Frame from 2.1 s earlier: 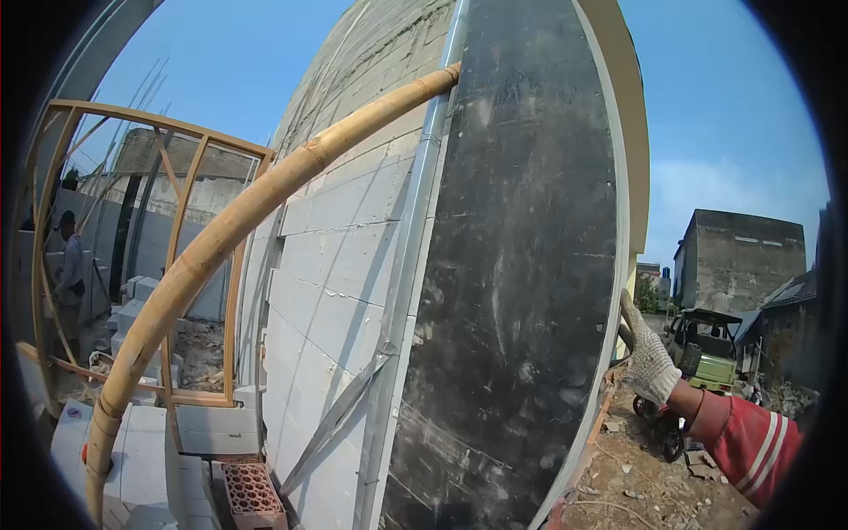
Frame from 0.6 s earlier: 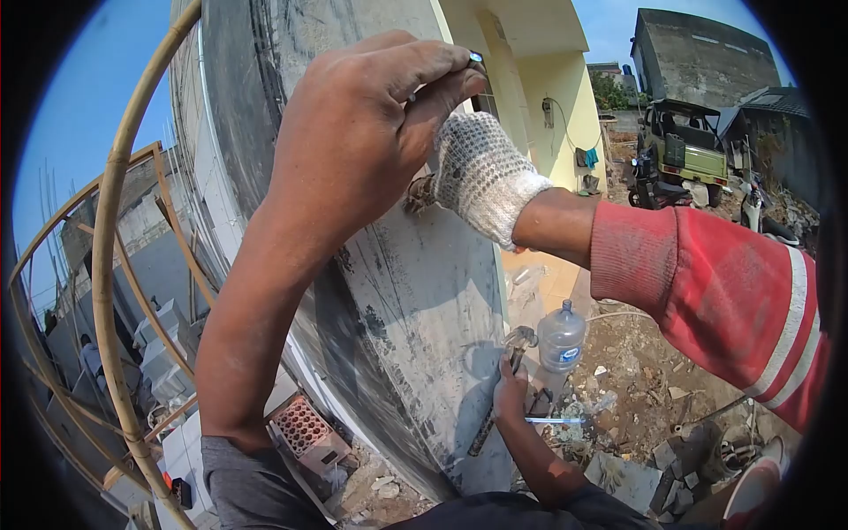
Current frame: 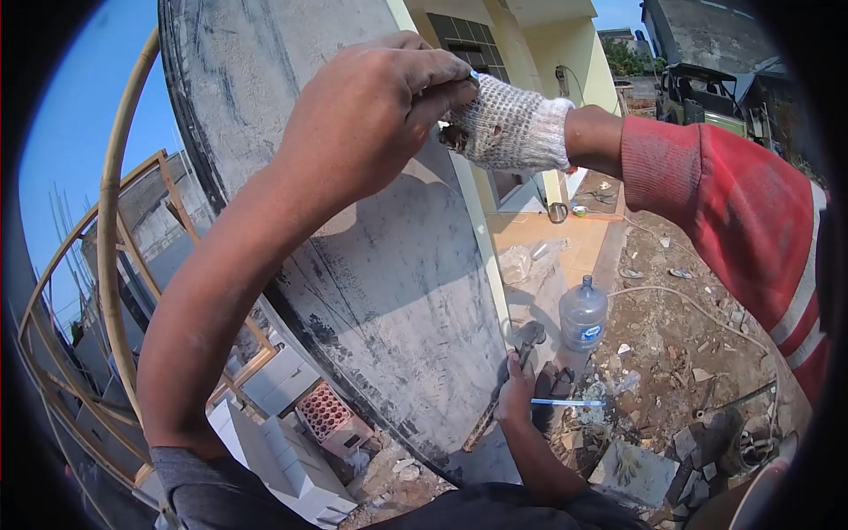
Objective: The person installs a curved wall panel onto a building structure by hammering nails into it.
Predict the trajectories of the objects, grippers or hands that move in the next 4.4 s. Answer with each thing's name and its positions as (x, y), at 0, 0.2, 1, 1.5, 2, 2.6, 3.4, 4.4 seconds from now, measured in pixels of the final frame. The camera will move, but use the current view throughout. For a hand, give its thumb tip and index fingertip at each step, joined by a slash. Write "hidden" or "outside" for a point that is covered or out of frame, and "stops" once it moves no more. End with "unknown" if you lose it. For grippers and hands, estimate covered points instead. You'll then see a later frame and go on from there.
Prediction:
claw hammer: (517, 363) (532, 363) (511, 363) (509, 359) (544, 395) (546, 348) (595, 277) (506, 360)
steel nail: (473, 77) (486, 88) hidden hidden hidden (481, 221) (482, 217) hidden
left hand: (448, 91)/(451, 76) (473, 112)/(479, 100) (475, 195)/(476, 191) (480, 205)/(484, 198) (484, 221)/(482, 210) (471, 222)/(471, 214) (468, 226)/(466, 216) (477, 224)/(467, 212)
right hand: (512, 356)/(508, 355) (498, 182)/(492, 159) (504, 351)/(508, 354) (502, 350)/(508, 348) (537, 393)/(530, 395) (544, 389)/(529, 366) (574, 334)/(561, 300) (511, 396)/(507, 381)

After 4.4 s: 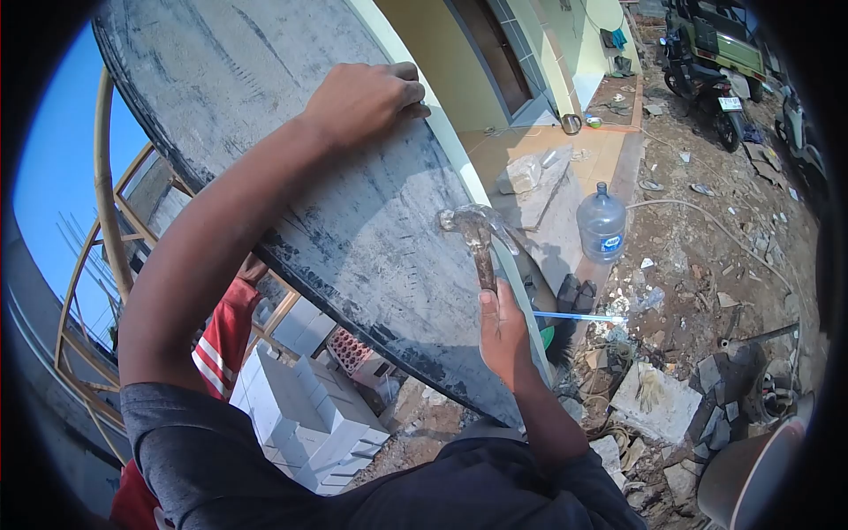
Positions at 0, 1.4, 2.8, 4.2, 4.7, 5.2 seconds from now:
claw hammer: (482, 254) (476, 260) (495, 240) (519, 189) (526, 255) (501, 259)
steel nail: hidden hidden (391, 91) (399, 114) (399, 111) (394, 134)
left hand: (416, 107)/(408, 99) (435, 108)/(422, 105) (386, 95)/(389, 91) (382, 110)/(390, 105) (408, 83)/(409, 81) (382, 130)/(396, 123)
right hand: (487, 294)/(489, 280) (471, 317)/(462, 316) (510, 278)/(506, 269) (530, 244)/(516, 230) (538, 297)/(523, 288) (514, 299)/(504, 294)

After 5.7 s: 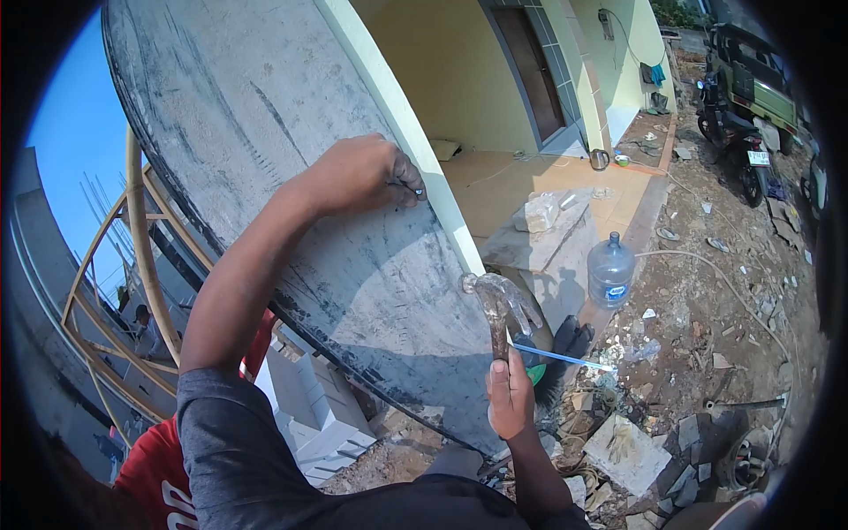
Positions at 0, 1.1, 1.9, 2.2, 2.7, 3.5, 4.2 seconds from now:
claw hammer: (498, 321) (551, 259) (533, 269) (486, 259) (506, 286) (515, 445) (487, 399)
left hand: (407, 197)/(417, 189) (403, 198)/(405, 186) (397, 205)/(404, 198) (395, 203)/(405, 200) (397, 194)/(410, 189) (424, 170)/(407, 169) (306, 231)/(291, 218)
right hand: (495, 364)/(493, 349) (524, 325)/(511, 284) (517, 333)/(506, 288) (482, 310)/(489, 281) (492, 344)/(497, 323) (514, 466)/(518, 464) (485, 416)/(486, 418)

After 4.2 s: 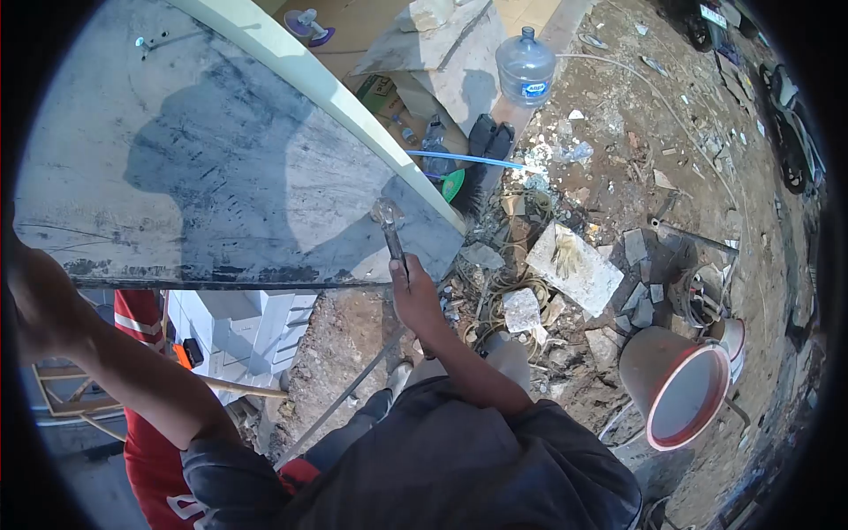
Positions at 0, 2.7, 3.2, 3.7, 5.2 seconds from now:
claw hammer: (392, 238) hidden (463, 275) (458, 268) (453, 284)

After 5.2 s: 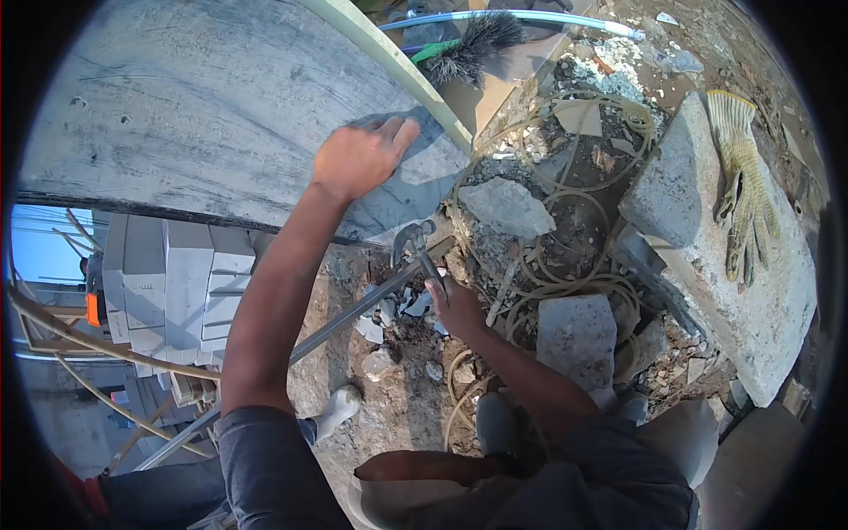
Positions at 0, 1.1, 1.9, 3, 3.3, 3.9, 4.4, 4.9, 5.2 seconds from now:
claw hammer: (427, 261) (394, 293) (446, 308) (441, 287) (396, 317) (468, 265) (453, 229) stops
left hand: (388, 146)/(399, 130) (405, 139)/(417, 125) (399, 140)/(410, 131) (407, 129)/(418, 121) (408, 129)/(429, 114) (406, 137)/(423, 126) (419, 153)/(436, 144) (443, 164)/(453, 166) (443, 162)/(456, 165)
right hand: (429, 286)/(440, 290) (407, 309)/(420, 294) (443, 323)/(435, 339) (435, 306)/(437, 319) (410, 329)/(424, 319) (478, 263)/(449, 278) (461, 231)/(443, 262) stops

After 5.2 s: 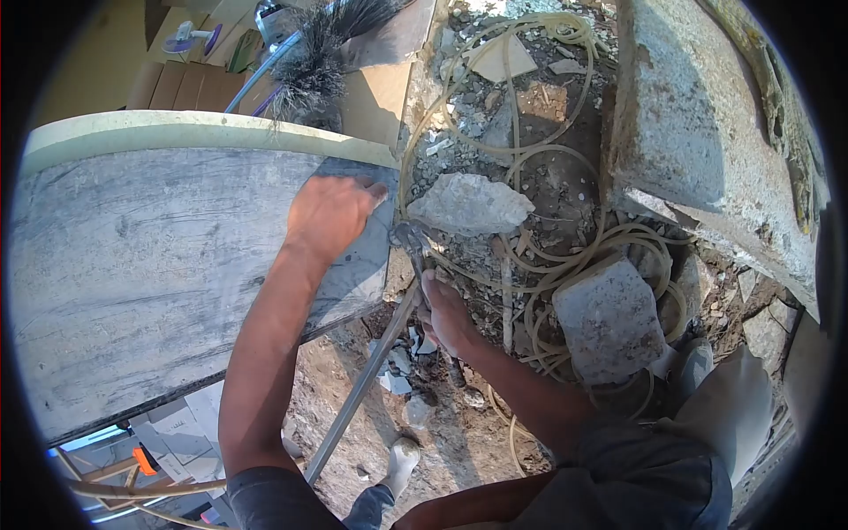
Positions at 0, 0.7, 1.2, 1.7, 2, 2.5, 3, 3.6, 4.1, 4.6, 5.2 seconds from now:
claw hammer: (416, 261) (426, 246) (445, 249) (417, 238) (518, 289) (500, 282) (416, 229) (519, 339) (414, 247) (466, 253) (401, 235)
left hand: (358, 201)/(378, 194) (363, 196)/(371, 197) (363, 197)/(374, 190) (343, 177)/(353, 164) (346, 173)/(352, 161) (343, 170)/(351, 156) (351, 169)/(356, 157) (344, 164)/(351, 152) (346, 162)/(355, 148) (348, 168)/(356, 154) (361, 144)/(353, 128)
right hand: (427, 270)/(419, 306) (436, 271)/(415, 290) (447, 273)/(425, 294) (419, 262)/(409, 280) (517, 310)/(469, 313) (454, 293)/(440, 287) (405, 251)/(406, 264) (479, 339)/(454, 320) (408, 275)/(413, 274) (435, 292)/(428, 286) (418, 274)/(413, 276)

